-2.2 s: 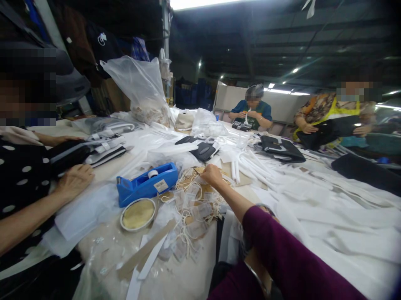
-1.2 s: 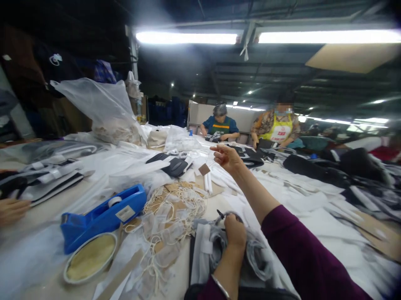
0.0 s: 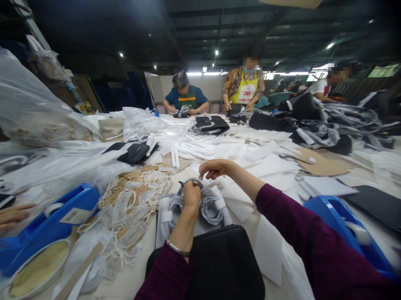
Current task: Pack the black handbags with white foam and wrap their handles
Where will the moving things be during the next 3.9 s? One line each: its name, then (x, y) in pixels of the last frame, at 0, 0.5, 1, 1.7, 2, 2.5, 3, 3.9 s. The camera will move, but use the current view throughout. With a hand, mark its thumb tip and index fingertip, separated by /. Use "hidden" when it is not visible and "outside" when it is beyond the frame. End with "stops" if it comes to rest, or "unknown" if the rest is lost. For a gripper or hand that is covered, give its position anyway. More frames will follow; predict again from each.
brown hang tag with string: (211, 174) (210, 176) (213, 174) (216, 173) (211, 175) (200, 172) (204, 177) (216, 169)
left hand: (197, 187)/(202, 186) (198, 184)/(203, 184) (197, 187)/(202, 188) (194, 178)/(196, 181) (194, 178)/(191, 176) (188, 177)/(186, 175) (193, 176)/(191, 168) (197, 190)/(207, 183)

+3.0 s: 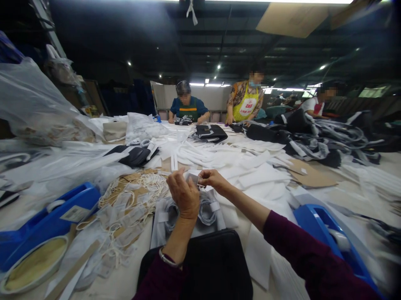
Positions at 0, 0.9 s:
brown hang tag with string: (200, 182) (212, 175)
left hand: (191, 179)/(189, 172) (194, 194)/(204, 188)
right hand: (199, 184)/(201, 182) (212, 173)/(210, 174)

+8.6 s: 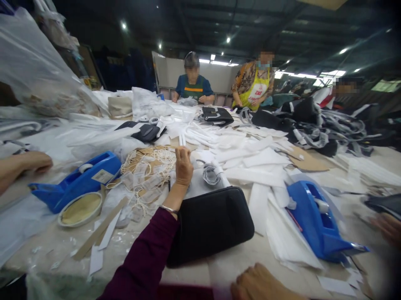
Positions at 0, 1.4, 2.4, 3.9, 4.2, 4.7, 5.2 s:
translucent white wrapping strip: hidden (206, 209) (213, 227) (220, 259) (220, 258) (210, 225) (210, 225)
left hand: (187, 154)/(191, 154) (198, 166)/(201, 167) (217, 199)/(218, 199) (212, 242)/(219, 226) (213, 241)/(218, 225) (200, 235)/(207, 224) (207, 236)/(211, 219)

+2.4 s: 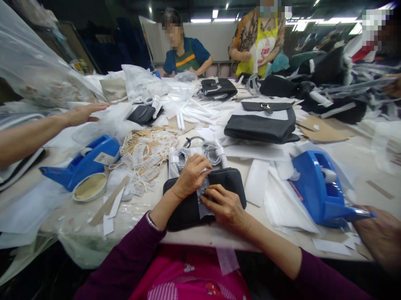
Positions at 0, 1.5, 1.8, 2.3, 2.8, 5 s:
translucent white wrapping strip: (205, 198) (210, 224) (209, 223) (203, 197) (204, 197) hidden
left hand: (210, 172)/(211, 172) (206, 211)/(212, 197) (206, 210)/(211, 196) (194, 206)/(200, 196) (200, 206)/(204, 192) unknown
right hand: (210, 202)/(200, 201) (233, 294)/(215, 287) (231, 262)/(214, 265) (204, 180)/(203, 186) (201, 177)/(203, 179) (348, 231)/(347, 240)

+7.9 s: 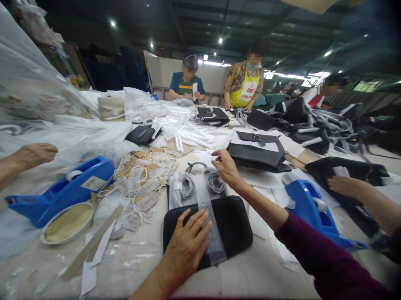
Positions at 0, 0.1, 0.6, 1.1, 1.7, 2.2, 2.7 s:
black handbag with wrapped handles: (206, 221) (206, 220) (206, 223) (207, 222) (209, 226) (209, 226) (176, 192)
translucent white wrapping strip: (210, 225) (210, 224) (210, 224) (211, 225) (213, 229) (214, 225) (187, 188)
left hand: (206, 239)/(214, 226) (205, 239)/(213, 227) (176, 219)/(165, 206) (181, 217)/(177, 212) (180, 225)/(176, 208) (173, 241)/(172, 203) (132, 177)/(138, 162)
right hand: (213, 163)/(211, 159) (221, 165)/(221, 160) (228, 204)/(225, 193) (230, 205)/(226, 206) (236, 209)/(223, 200) (246, 218)/(226, 201) (211, 186)/(209, 183)

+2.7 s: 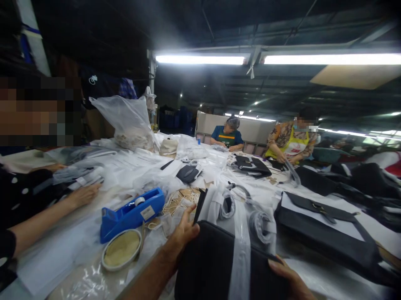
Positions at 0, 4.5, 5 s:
black handbag with wrapped handles: (229, 254) (178, 164) (178, 164)
translucent white wrapping strip: (241, 254) (177, 161) (177, 161)
black handbag with gold clasp: (326, 233) (400, 249) outside
right hand: (270, 263)/(263, 255) (362, 189)/(368, 182) unknown

